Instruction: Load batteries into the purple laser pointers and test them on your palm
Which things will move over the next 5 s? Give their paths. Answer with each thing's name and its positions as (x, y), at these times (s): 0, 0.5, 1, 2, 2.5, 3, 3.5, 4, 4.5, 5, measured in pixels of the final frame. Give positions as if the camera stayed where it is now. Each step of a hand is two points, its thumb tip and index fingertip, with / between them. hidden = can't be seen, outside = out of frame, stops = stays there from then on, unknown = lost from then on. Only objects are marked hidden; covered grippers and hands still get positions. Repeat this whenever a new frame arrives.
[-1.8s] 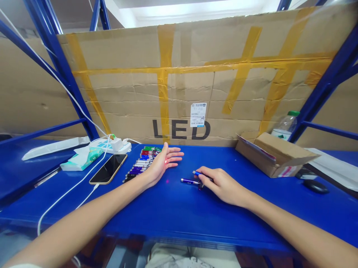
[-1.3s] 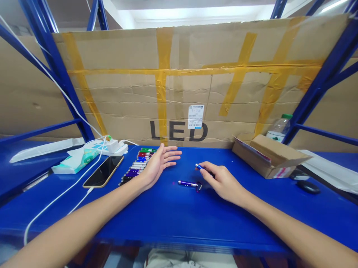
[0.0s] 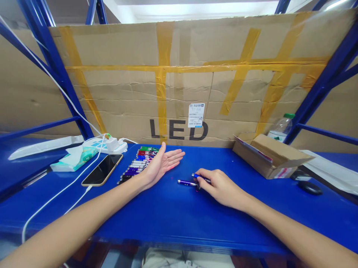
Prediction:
purple laser pointer: (199, 177) (198, 174) (200, 169) (194, 178) (202, 168) (197, 176) (200, 171) (198, 174) (193, 184) (199, 172)
right hand: (196, 176)/(195, 183) (196, 174)/(195, 180) (199, 170)/(198, 176) (194, 178)/(191, 184) (199, 170)/(199, 177) (196, 175)/(196, 183) (197, 172)/(196, 178) (196, 174)/(196, 181) (192, 185)/(190, 191) (198, 173)/(196, 177)

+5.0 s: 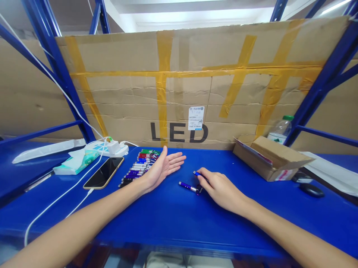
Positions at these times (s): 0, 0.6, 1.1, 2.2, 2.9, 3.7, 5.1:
purple laser pointer: (199, 175) (199, 175) (197, 178) (196, 182) (199, 175) (197, 178) (196, 174)
right hand: (198, 175)/(197, 180) (198, 177)/(194, 178) (196, 180)/(191, 181) (195, 185)/(190, 187) (198, 178)/(193, 179) (197, 182)/(192, 182) (197, 179)/(189, 173)

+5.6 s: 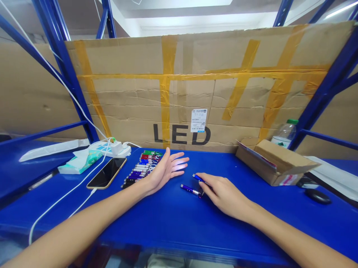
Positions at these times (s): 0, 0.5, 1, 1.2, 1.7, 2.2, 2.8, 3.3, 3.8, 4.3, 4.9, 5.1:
purple laser pointer: (199, 178) (199, 176) (199, 178) (199, 177) (199, 178) (199, 179) (198, 179) (193, 183) (190, 183) (188, 184) stops
left hand: (169, 146)/(186, 153) (169, 146)/(186, 152) (169, 146)/(186, 153) (169, 146)/(187, 153) (169, 146)/(186, 153) (169, 147)/(187, 153) (191, 172)/(192, 169) (190, 194)/(191, 183) (190, 189)/(189, 183) (189, 189)/(182, 183) (189, 191)/(190, 183) (187, 189)/(188, 184)
right hand: (200, 182)/(192, 176) (200, 181)/(192, 174) (199, 182)/(192, 177) (199, 182)/(192, 176) (199, 182)/(192, 176) (200, 182)/(191, 177) (198, 183)/(194, 177) (201, 184)/(190, 181) (199, 184)/(189, 181) (195, 190)/(196, 185) (200, 184)/(195, 182) (199, 185)/(195, 183)

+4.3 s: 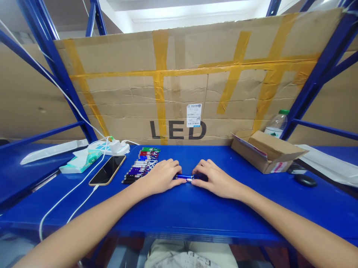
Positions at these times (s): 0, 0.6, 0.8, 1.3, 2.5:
purple laser pointer: (185, 176) (184, 176) (183, 176) (185, 177) (121, 193)
purple laser pointer: (185, 180) (184, 179) (183, 179) (184, 180) (120, 197)
left hand: (186, 181)/(180, 176) (186, 182)/(188, 175) (185, 181)/(185, 176) (187, 182)/(186, 177) (124, 197)/(130, 191)
right hand: (191, 181)/(193, 177) (196, 176)/(192, 174) (196, 176)/(192, 175) (195, 176)/(193, 179) (196, 171)/(195, 175)

